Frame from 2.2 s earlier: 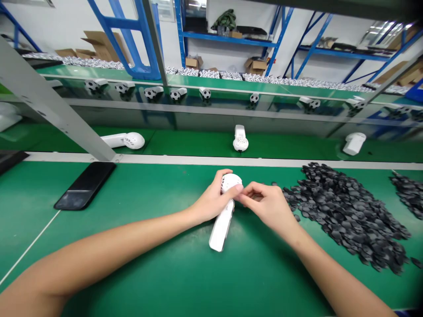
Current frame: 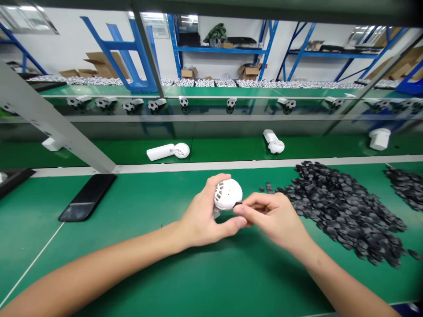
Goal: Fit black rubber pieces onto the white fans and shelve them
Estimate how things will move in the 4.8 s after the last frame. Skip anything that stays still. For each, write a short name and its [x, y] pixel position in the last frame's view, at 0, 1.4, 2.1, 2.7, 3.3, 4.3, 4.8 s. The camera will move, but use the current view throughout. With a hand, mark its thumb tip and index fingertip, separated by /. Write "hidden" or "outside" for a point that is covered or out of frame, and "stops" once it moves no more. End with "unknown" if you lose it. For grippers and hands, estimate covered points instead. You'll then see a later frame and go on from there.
white handheld fan: [227, 195] [223, 195] [224, 190] [220, 191] [217, 187] [218, 177] [222, 178]
small black rubber piece: hidden hidden hidden hidden hidden [239, 190] [228, 203]
left hand: [243, 220]/[230, 178] [231, 209]/[225, 177] [241, 221]/[230, 183] [234, 211]/[227, 186] [229, 204]/[222, 184] [228, 207]/[226, 184] [234, 217]/[235, 193]
right hand: [236, 210]/[239, 218] [258, 180]/[257, 186] [232, 208]/[240, 211] [237, 203]/[238, 209] [260, 187]/[259, 188] [240, 192]/[238, 194] [228, 206]/[232, 207]

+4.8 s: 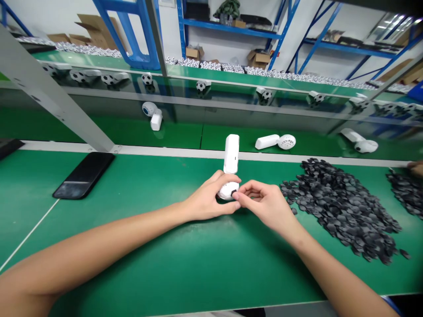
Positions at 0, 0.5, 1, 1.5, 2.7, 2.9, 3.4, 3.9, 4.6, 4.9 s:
white handheld fan: [230, 167] [231, 168] [232, 170] [230, 173] [241, 173] [237, 168] [245, 176] [246, 175] [215, 116] [230, 132]
left hand: [239, 207]/[241, 184] [244, 212]/[240, 187] [241, 204]/[238, 190] [233, 188]/[232, 184] [230, 201]/[236, 178] [232, 199]/[233, 177] [230, 203]/[239, 181] [233, 204]/[241, 181] [198, 136]/[191, 138] [222, 127]/[210, 124]
right hand: [235, 196]/[238, 198] [232, 198]/[240, 200] [230, 195]/[240, 204] [268, 187]/[268, 190] [238, 192]/[241, 193] [241, 191]/[245, 191] [235, 197]/[237, 197] [234, 195]/[238, 193] [281, 172]/[276, 175] [277, 175]/[270, 178]

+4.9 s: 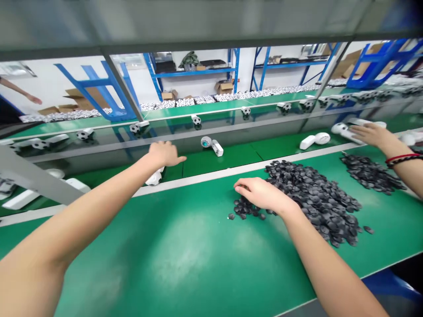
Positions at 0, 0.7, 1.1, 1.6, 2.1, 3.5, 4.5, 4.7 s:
white handheld fan: [213, 145] [229, 167] [228, 235] [222, 214] [220, 211] [220, 220] stops
small black rubber piece: hidden hidden hidden [221, 216] [218, 214] hidden [201, 209] [201, 209]
left hand: [187, 157]/[178, 156] [229, 166]/[232, 164] [219, 264]/[219, 262] [214, 218]/[210, 225] [208, 208]/[207, 193] [213, 209]/[209, 193] [213, 218]/[213, 195] [212, 215]/[212, 194]
right hand: [237, 188]/[235, 191] [255, 163]/[256, 148] [220, 201]/[205, 221] [232, 204]/[232, 205] [228, 215]/[226, 217] [206, 206]/[204, 189] [250, 189]/[252, 188] [250, 190]/[254, 190]

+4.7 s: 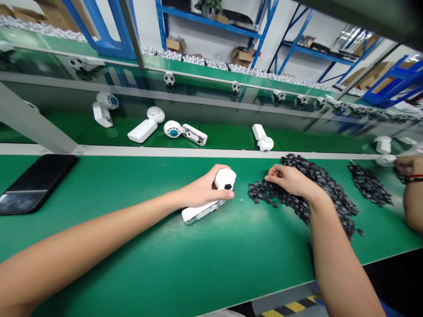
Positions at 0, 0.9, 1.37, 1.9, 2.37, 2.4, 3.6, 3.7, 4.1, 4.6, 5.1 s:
white handheld fan: [211, 195] [223, 182] [224, 187] [225, 181] [214, 183] [213, 183] [214, 170] [216, 171] [216, 172] [217, 173] [215, 168]
left hand: [235, 195]/[231, 172] [240, 204]/[237, 171] [244, 204]/[238, 175] [241, 192]/[235, 172] [226, 199]/[234, 180] [225, 198]/[231, 180] [228, 191]/[220, 166] [228, 191]/[220, 166] [228, 193]/[222, 168] [229, 195]/[226, 169] [224, 189]/[222, 163]
right hand: [265, 176]/[267, 177] [231, 192]/[235, 194] [232, 195]/[241, 201] [254, 188]/[249, 186] [251, 185]/[248, 187] [251, 183]/[248, 187] [249, 183]/[246, 180] [249, 183]/[247, 180] [249, 177]/[246, 176] [247, 175]/[244, 178] [229, 186]/[229, 186]

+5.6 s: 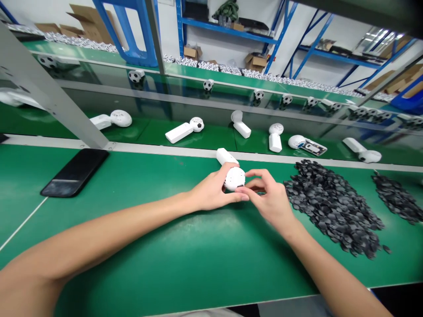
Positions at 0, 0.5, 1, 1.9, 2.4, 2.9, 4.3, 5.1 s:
white handheld fan: [232, 172] [232, 171] [231, 163] [233, 160] [234, 162] [234, 163] [240, 162] [248, 170]
left hand: [249, 199]/[240, 169] [243, 186]/[239, 170] [241, 187]/[236, 167] [245, 198]/[243, 178] [242, 186]/[240, 179] [241, 187]/[245, 169] [237, 192]/[239, 171] [237, 198]/[243, 179]
right hand: [239, 190]/[245, 178] [271, 175]/[263, 172] [263, 188]/[265, 188] [238, 189]/[246, 195] [258, 182]/[253, 189] [260, 196]/[262, 197] [246, 186]/[243, 185] [239, 191]/[240, 192]

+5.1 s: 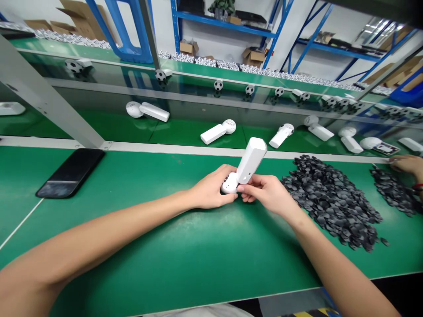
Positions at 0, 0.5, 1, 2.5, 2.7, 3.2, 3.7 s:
white handheld fan: [246, 166] [237, 148] [210, 123] [247, 124] stops
white handheld fan: [219, 131] [219, 131] [219, 131] [219, 190] [225, 189] [230, 193] [229, 196]
small black rubber piece: hidden hidden hidden [255, 182] [255, 180] [241, 176] [242, 178]
left hand: [236, 195]/[242, 175] [233, 169]/[228, 160] [212, 131]/[203, 126] [241, 174]/[237, 158] [242, 169]/[237, 154] [241, 165]/[238, 161] [252, 181]/[242, 163]
right hand: [238, 188]/[239, 189] [260, 171]/[249, 174] [272, 181]/[270, 182] [265, 179]/[260, 184] [259, 181]/[257, 180] [245, 176]/[246, 179] [244, 179]/[249, 186]

